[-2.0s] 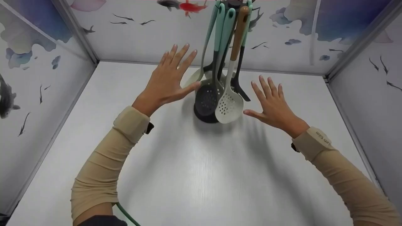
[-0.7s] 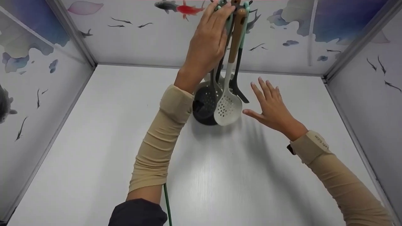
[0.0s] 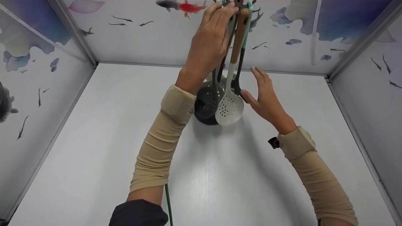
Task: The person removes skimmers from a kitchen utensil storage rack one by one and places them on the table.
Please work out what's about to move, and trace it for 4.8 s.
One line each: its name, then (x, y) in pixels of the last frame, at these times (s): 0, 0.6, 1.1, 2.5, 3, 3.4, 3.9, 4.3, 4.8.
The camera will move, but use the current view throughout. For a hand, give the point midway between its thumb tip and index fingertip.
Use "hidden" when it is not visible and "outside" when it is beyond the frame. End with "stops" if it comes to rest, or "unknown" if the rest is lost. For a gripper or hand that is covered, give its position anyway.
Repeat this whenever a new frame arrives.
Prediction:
white skimmer with wooden handle: (232, 72) (231, 72) (233, 75) (254, 77) (262, 96) (257, 107) (250, 114) (248, 115) (245, 115)
right hand: (248, 81) (233, 79) (230, 88) (249, 91) (259, 104) (257, 112) (253, 120) (253, 122) (255, 117)

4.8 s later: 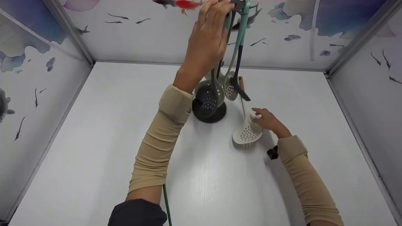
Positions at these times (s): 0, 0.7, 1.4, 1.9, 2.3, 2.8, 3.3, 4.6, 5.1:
cream skimmer with teal handle: (233, 59) (233, 59) (236, 56) (235, 58) (235, 59) (242, 67) (257, 66) (277, 75) (274, 101)
right hand: (254, 115) (247, 80) (236, 72) (237, 71) (233, 74) (241, 90) (260, 89) (278, 93) (273, 110)

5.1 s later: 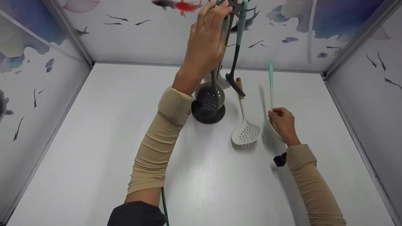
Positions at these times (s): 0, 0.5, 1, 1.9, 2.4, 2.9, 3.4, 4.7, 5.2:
cream skimmer with teal handle: (272, 102) (263, 115) (265, 113) (264, 116) stops
black skimmer with teal handle: (236, 55) (236, 55) (236, 55) (236, 55) (236, 55) (236, 55) (229, 57) (255, 70) (278, 84)
right hand: (271, 111) (263, 121) (264, 123) (264, 107) (244, 78) (237, 74) (235, 74) (258, 83) (280, 93)

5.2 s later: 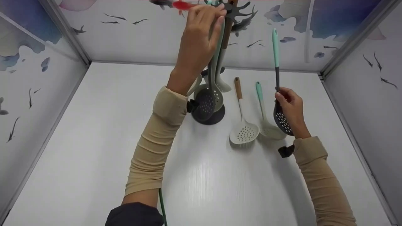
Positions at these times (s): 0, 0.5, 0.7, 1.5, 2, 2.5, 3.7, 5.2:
black skimmer with teal handle: (278, 83) (293, 100) (296, 104) (289, 115) stops
cream skimmer with teal handle: (214, 67) (214, 67) (214, 67) (214, 67) (214, 67) (214, 67) (214, 67) (231, 78)
right hand: (279, 92) (295, 107) (295, 112) (289, 121) (290, 117) (261, 98) (222, 89) (235, 89)

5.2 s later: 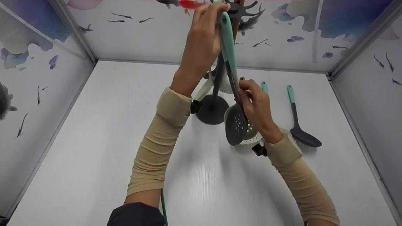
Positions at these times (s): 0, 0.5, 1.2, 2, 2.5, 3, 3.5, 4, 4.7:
cream skimmer with teal handle: (236, 78) (249, 77) (302, 92) (333, 114) (330, 118) (321, 117) (320, 117) (347, 146) (347, 146)
left hand: (227, 20) (229, 19) (228, 20) (235, 17) (236, 18) (236, 19) (236, 18) (237, 19) (237, 28)
right hand: (240, 89) (252, 87) (306, 96) (331, 115) (328, 121) (319, 125) (315, 113) (280, 58) (241, 19)

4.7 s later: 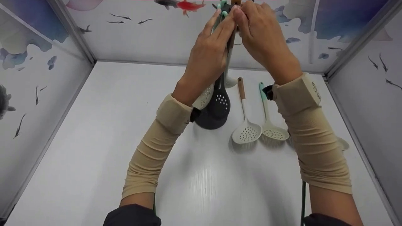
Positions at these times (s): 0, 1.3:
black skimmer with teal handle: (222, 77) (217, 66)
left hand: (235, 29) (222, 74)
right hand: (239, 20) (237, 10)

